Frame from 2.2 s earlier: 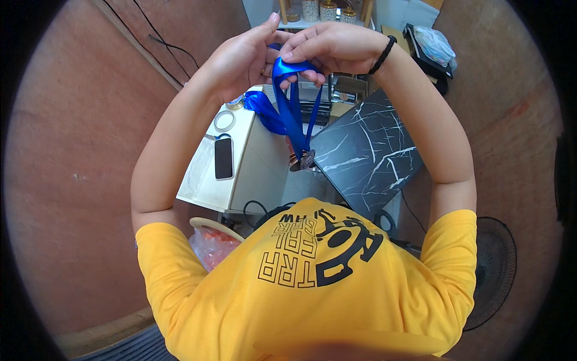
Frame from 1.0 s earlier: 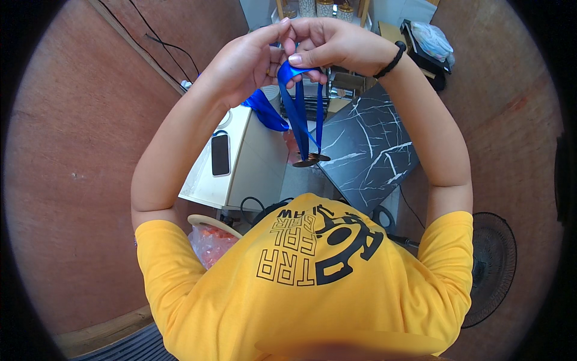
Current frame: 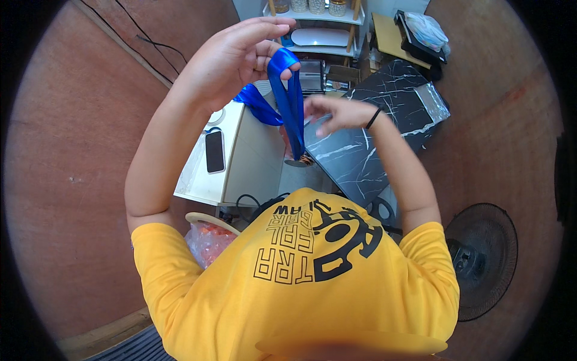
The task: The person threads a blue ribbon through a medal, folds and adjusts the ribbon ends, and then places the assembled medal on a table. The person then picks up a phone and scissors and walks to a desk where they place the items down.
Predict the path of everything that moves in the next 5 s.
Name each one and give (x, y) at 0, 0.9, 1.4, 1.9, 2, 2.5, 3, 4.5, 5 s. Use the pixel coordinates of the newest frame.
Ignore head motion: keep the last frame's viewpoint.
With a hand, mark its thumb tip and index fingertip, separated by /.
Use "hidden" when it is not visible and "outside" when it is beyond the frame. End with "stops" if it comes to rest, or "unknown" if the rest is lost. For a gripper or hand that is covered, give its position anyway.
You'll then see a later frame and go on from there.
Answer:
bunch of medals with blue ribbons: (291, 110) (288, 101) (290, 98) (292, 98) (293, 100) (295, 95) (296, 95) (306, 98) (316, 101)
left hand: (280, 24)/(294, 24) (260, 7)/(272, 9) (263, 9)/(280, 12) (273, 9)/(287, 10) (275, 10)/(289, 12) (273, 3)/(286, 4) outside (290, 6)/(295, 9) (311, 15)/(310, 14)
right hand: (318, 138)/(302, 115) (330, 156)/(327, 153) (317, 161)/(319, 147) (296, 171)/(313, 136) (294, 170)/(311, 135) (298, 166)/(308, 137) (304, 170)/(307, 145) (307, 156)/(312, 142) (303, 152)/(317, 137)

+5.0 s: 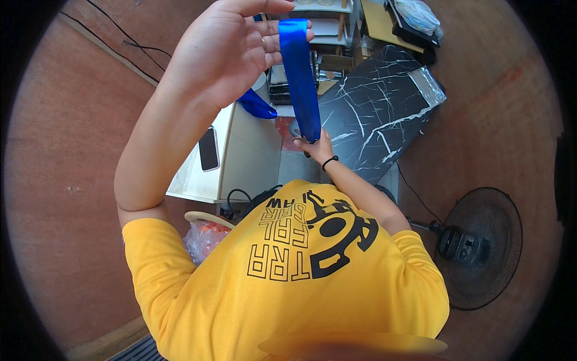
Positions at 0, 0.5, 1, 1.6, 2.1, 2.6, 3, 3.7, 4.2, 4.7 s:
bunch of medals with blue ribbons: (304, 90) (307, 88) (303, 91) (307, 90) (300, 89) (296, 88) (295, 88) (291, 93) stops
left hand: (279, 1)/(284, 2) (292, 1)/(296, 2) outside outside/(289, 1) outside outside outside outside/(278, 0) outside/(284, 0) outside
right hand: (297, 143)/(311, 127) (300, 138)/(305, 128) (290, 150)/(297, 137) (305, 153)/(299, 132) (303, 160)/(298, 147) (320, 165)/(312, 128) (320, 153)/(302, 121) (291, 164)/(299, 134) (301, 159)/(301, 133) (303, 163)/(307, 132)

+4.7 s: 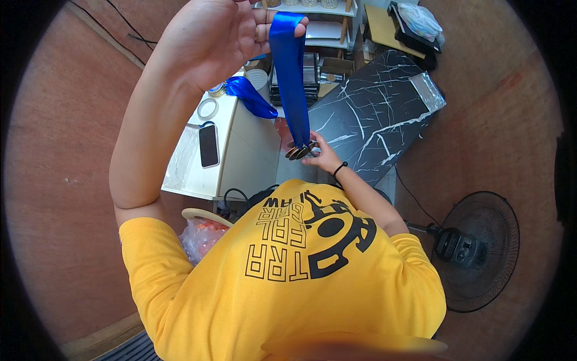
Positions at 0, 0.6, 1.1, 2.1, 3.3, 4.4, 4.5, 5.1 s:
bunch of medals with blue ribbons: (294, 90) (311, 84) (314, 98) (303, 112) (351, 81) (377, 82) stops
left hand: outside outside (269, 16)/(312, 18) (273, 52)/(294, 2) (326, 153)/(329, 148) (329, 166)/(326, 163) (328, 168)/(325, 165) (326, 178)/(325, 175)
right hand: (303, 163)/(308, 133) (299, 145)/(317, 116) (337, 51)/(324, 58) (332, 42)/(335, 21) outside outside outside outside

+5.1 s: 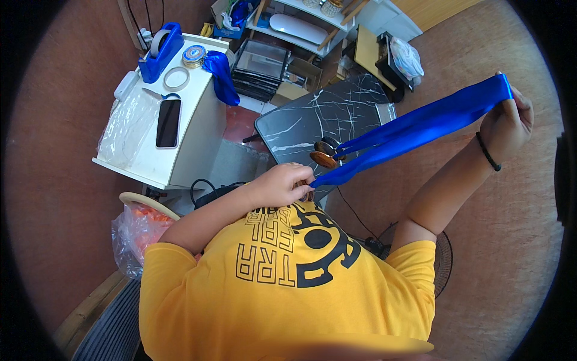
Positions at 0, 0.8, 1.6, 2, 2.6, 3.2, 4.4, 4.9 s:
bunch of medals with blue ribbons: (406, 129) (398, 121) (414, 125) (419, 125) (427, 138) (433, 138) stops
left hand: (307, 190)/(305, 187) (308, 156)/(320, 139) (309, 157)/(333, 142) (311, 148)/(334, 137) (332, 159)/(341, 145) (339, 161)/(344, 153) (324, 159)/(324, 148) (329, 156)/(328, 149)
right hand: (507, 90)/(510, 90) (512, 85)/(517, 83) (533, 88)/(538, 94) (537, 102)/(540, 99) (542, 117)/(543, 105) (545, 123)/(547, 114) (547, 123)/(547, 112) (544, 122)/(545, 109)

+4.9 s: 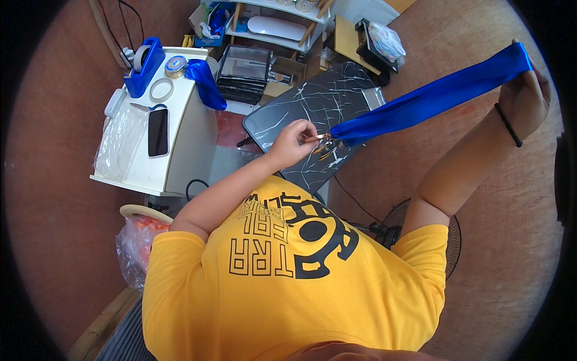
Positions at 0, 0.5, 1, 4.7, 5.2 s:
left hand: (315, 142)/(313, 135) (312, 128)/(317, 127) (315, 133)/(316, 125) (355, 112)/(383, 118) (378, 143)/(373, 99)
right hand: (526, 67)/(523, 53) (528, 66)/(527, 54) (518, 55)/(520, 51) unknown

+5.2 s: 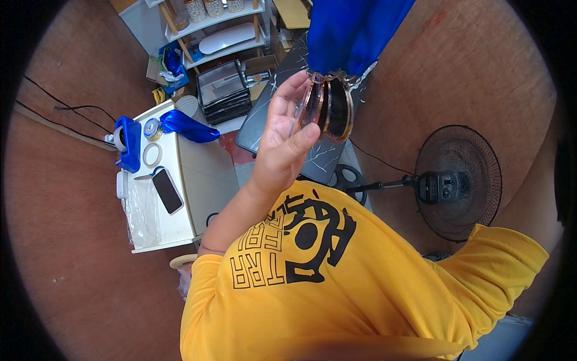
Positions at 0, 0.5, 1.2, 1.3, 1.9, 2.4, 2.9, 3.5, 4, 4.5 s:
bunch of medals with blue ribbons: (347, 43) (377, 8) (306, 23) (300, 29) (294, 67) (284, 76) (270, 77) (241, 65) (223, 85) (175, 133)
left hand: (316, 124)/(303, 73) (279, 85)/(239, 23) outside outside outside/(291, 3) outside/(294, 8) outside outside unknown

